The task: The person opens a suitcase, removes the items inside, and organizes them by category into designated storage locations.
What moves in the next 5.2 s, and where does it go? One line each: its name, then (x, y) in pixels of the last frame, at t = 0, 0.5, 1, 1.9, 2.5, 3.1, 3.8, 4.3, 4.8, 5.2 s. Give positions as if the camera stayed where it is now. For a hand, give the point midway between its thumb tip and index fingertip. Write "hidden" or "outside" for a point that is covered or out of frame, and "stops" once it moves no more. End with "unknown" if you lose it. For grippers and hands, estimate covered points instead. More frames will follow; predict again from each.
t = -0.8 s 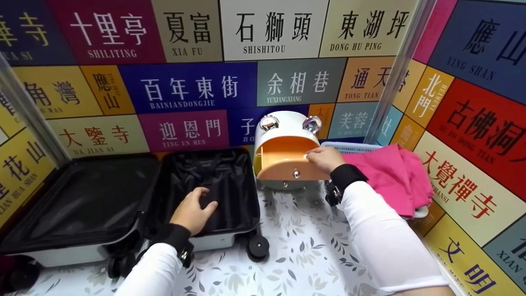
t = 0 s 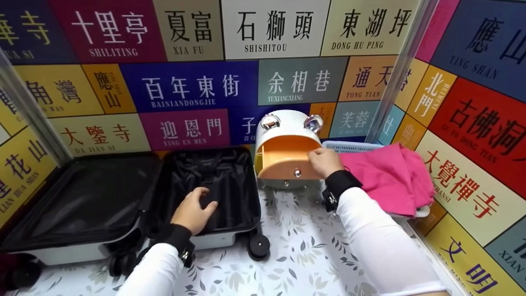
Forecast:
orange drawer: (292, 164) (292, 164) (290, 164) (289, 148) stops
yellow drawer: hidden hidden hidden (279, 166) (286, 167) (289, 169) (294, 178) stops
small black cosmetic tube: hidden hidden (212, 205) (212, 205) (212, 205) (212, 205) (212, 205) (215, 205) (224, 198) (232, 191)
left hand: (218, 192) (216, 190) (211, 188) (208, 191) (204, 188) (212, 187) (216, 192) (224, 209) (221, 215) (234, 193)
right hand: (315, 150) (316, 149) (303, 161) (295, 156) (290, 167) (291, 170) (296, 183) (298, 187) (300, 185) (271, 184)

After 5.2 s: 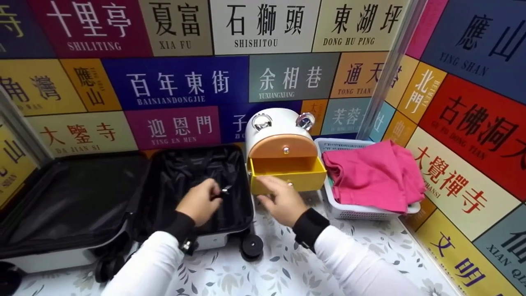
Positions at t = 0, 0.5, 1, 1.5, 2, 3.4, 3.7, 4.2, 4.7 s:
yellow drawer: (288, 178) (288, 178) (288, 178) (288, 178) (288, 178) (287, 178) (286, 175) (282, 166) (281, 165)
small black cosmetic tube: (224, 191) (254, 182) (286, 165) (287, 169) (289, 171) hidden hidden hidden hidden
left hand: (225, 193) (236, 188) (219, 189) unknown
right hand: (263, 183) (263, 178) (298, 160) (301, 161) (300, 162) (291, 181) (289, 177) (282, 171) (281, 169)

